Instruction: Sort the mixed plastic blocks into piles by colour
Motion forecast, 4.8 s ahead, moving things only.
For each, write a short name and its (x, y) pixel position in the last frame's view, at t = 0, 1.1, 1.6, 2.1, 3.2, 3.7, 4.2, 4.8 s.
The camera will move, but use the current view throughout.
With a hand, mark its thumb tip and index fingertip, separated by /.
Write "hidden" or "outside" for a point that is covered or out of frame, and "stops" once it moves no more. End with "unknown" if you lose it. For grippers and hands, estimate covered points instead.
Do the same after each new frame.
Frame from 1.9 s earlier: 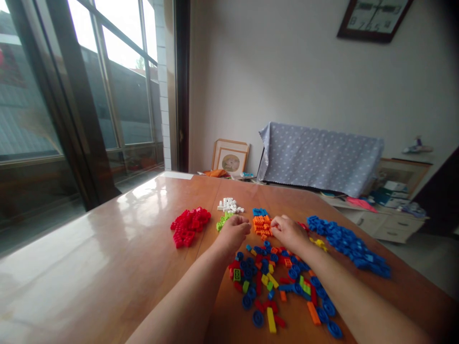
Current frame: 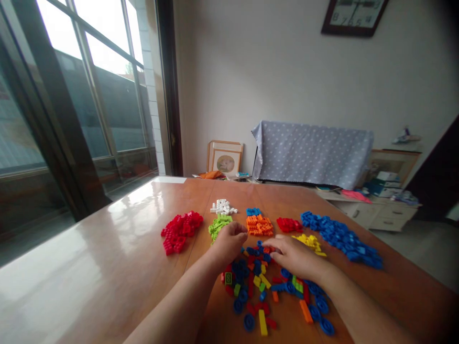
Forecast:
left hand: (248, 236)/(246, 235) (246, 237)/(246, 236) (251, 243)/(254, 243) (269, 256)/(272, 256) (261, 234)/(259, 233) (254, 229)/(252, 230) (255, 230)/(255, 230) (256, 224)/(255, 226)
right hand: (273, 253)/(264, 250) (293, 248)/(289, 250) (291, 257)/(286, 261) unknown

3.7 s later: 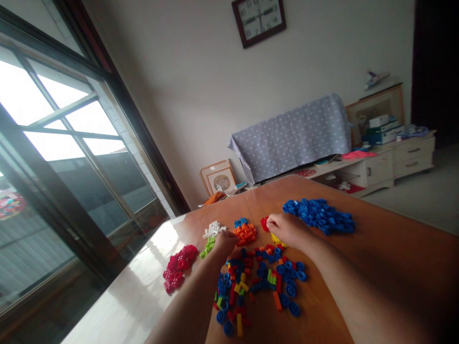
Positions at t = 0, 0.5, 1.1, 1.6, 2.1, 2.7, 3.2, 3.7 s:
small orange brick: (248, 262) (248, 262) (248, 262) (241, 248) (235, 235) hidden hidden hidden
left hand: (238, 241)/(237, 243) (239, 242)/(238, 243) (237, 236)/(238, 238) (262, 251)/(261, 250) (234, 234)/(233, 241) (234, 241)/(233, 245) (235, 242)/(233, 250) unknown

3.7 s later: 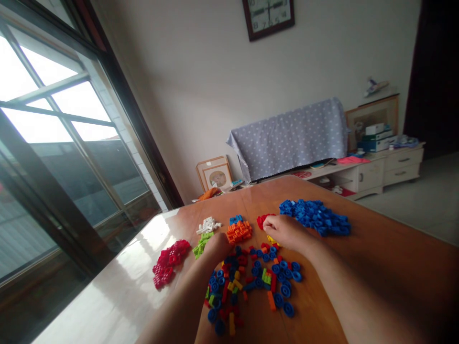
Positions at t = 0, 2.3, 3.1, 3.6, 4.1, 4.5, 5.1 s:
right hand: (267, 227)/(268, 233) (267, 228)/(268, 234) (268, 231)/(270, 237) (269, 245)/(270, 248) (272, 248)/(269, 252) (272, 252)/(267, 253) (264, 248)/(264, 249)

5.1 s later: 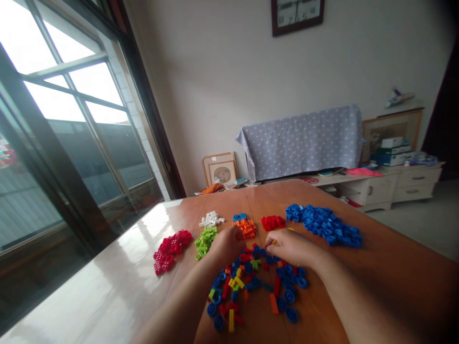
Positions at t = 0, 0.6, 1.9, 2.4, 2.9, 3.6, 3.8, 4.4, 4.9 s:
left hand: (241, 246)/(242, 243) (230, 231)/(233, 226) (215, 254)/(221, 251) (219, 261)/(228, 249) (229, 270)/(240, 254) (235, 275)/(245, 269) (236, 276)/(244, 271) (247, 291)/(249, 262) (235, 269)/(238, 264)
right hand: (270, 249)/(269, 250) (270, 247)/(270, 248) (286, 251)/(291, 257) (270, 246)/(269, 251) (262, 250)/(255, 252) (283, 261)/(283, 264) (281, 261)/(281, 265) (265, 254)/(267, 258) (257, 242)/(259, 246)

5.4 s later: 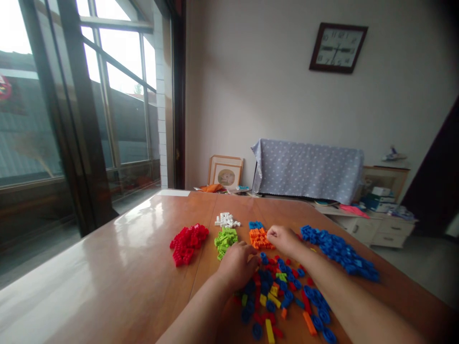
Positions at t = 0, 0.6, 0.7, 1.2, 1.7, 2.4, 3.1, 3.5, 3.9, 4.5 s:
small orange block: hidden hidden hidden hidden hidden hidden hidden (275, 258) (263, 232) hidden
left hand: (257, 259)/(258, 258) (255, 262)/(258, 262) (255, 265)/(260, 265) (256, 268)/(263, 269) stops
right hand: (270, 237)/(269, 241) (279, 244)/(276, 246) (282, 253)/(280, 254) (289, 268)/(288, 272) (285, 269)/(287, 273) (280, 272)/(284, 274) (281, 269)/(280, 270) (279, 256)/(278, 256) (265, 235)/(262, 231) (280, 259)/(275, 259)

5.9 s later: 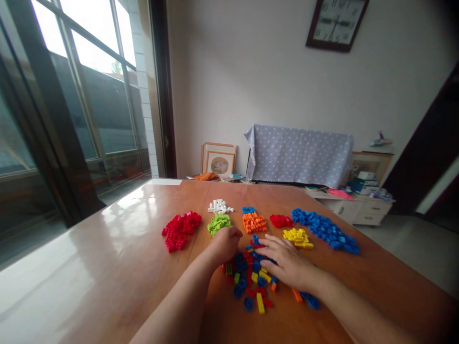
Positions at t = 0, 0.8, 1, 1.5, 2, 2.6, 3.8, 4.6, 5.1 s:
long orange block: (297, 295) (297, 295) (297, 295) (297, 295) (297, 295) (297, 295) (264, 243) (263, 215) (261, 218)
small orange block: hidden (268, 257) (266, 236) (255, 214) hidden hidden hidden hidden hidden
left hand: (236, 241)/(243, 240) (240, 243)/(246, 242) (241, 244)/(247, 242) (241, 246)/(247, 245) (242, 246)/(249, 243) (242, 244)/(248, 242) (261, 248)/(262, 243) (239, 228)/(239, 229) (238, 228)/(239, 229)
right hand: (264, 261)/(256, 251) (271, 255)/(274, 259) (271, 235)/(271, 239) (258, 213)/(260, 217) (267, 224)/(267, 228) (297, 288)/(302, 290) (262, 236)/(263, 247) (265, 216)/(266, 219) (264, 215)/(263, 218)

